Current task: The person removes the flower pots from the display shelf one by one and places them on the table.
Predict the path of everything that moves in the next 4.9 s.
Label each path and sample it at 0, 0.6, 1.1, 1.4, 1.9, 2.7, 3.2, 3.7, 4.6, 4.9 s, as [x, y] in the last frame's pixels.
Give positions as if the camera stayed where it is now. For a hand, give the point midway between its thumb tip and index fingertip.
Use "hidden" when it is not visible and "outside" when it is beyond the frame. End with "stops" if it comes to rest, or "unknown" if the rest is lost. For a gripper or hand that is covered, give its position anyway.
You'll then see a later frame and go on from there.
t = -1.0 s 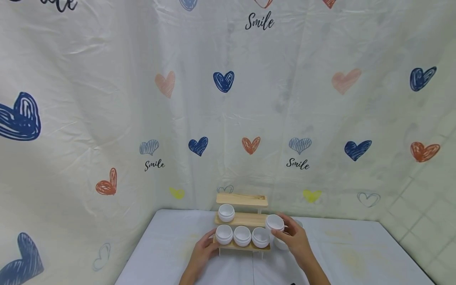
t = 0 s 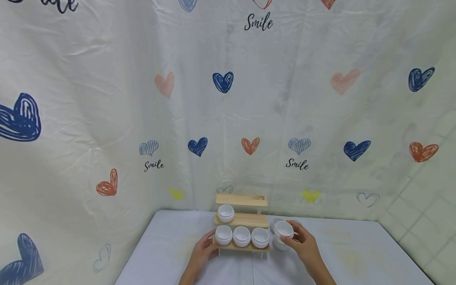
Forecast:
small white flower pot: [284, 230] [288, 233] [292, 233] [293, 233] [295, 234] [300, 238] [301, 239] stops
right hand: [290, 229] [294, 231] [297, 232] [299, 232] [302, 232] [307, 237] [308, 238] stops

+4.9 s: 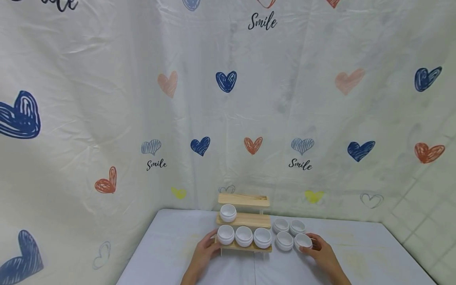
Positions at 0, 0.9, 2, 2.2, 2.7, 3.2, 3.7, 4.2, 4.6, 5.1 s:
right hand: [309, 241] [309, 241] [310, 241] [312, 240] [315, 231] [293, 222] [268, 214] [252, 211] [244, 211] [239, 212]

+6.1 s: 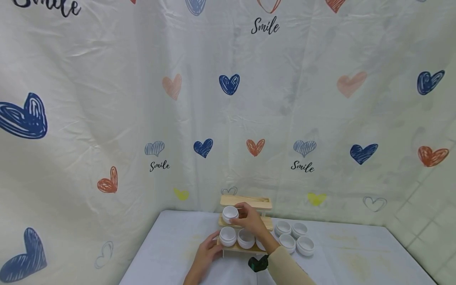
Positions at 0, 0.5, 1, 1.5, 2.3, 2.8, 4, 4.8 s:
small white flower pot: [230, 215] [230, 215] [231, 214] [231, 214] [234, 212] [238, 212] [252, 217] [268, 223]
right hand: [238, 216] [238, 216] [239, 215] [239, 214] [242, 212] [245, 212] [260, 217] [275, 223]

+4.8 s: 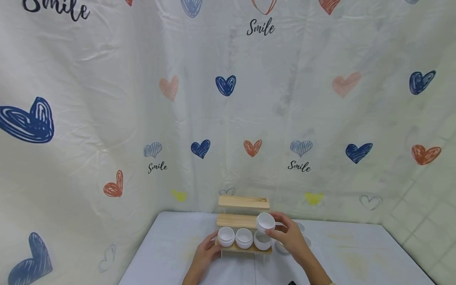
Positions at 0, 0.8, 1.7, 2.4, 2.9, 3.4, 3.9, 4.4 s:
small white flower pot: [266, 222] [279, 232] [286, 245] [289, 254] [288, 257] stops
right hand: [273, 222] [286, 232] [294, 246] [297, 255] [297, 258] stops

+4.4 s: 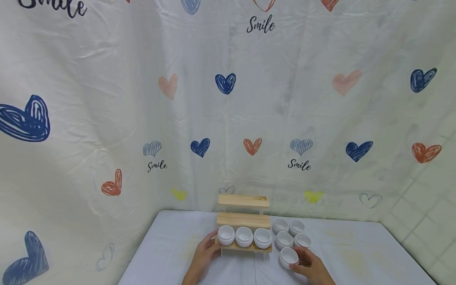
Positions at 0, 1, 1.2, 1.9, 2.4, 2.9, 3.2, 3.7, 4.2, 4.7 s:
right hand: [297, 259] [298, 246] [292, 238] [272, 237] [270, 237] [270, 237] [270, 238] [270, 237] [272, 237] [275, 237]

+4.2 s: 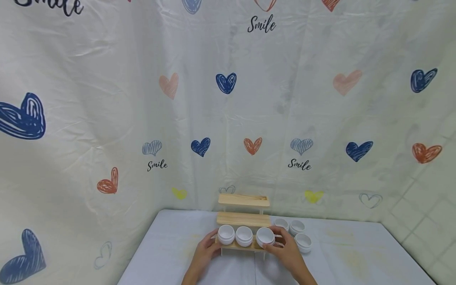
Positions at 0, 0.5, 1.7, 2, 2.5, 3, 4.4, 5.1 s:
small white flower pot: [265, 237] [268, 237] [284, 242] [289, 245] [296, 248] [300, 252] [310, 258] [310, 260]
right hand: [272, 237] [275, 237] [292, 243] [297, 244] [302, 248] [309, 252] [318, 257] [316, 260]

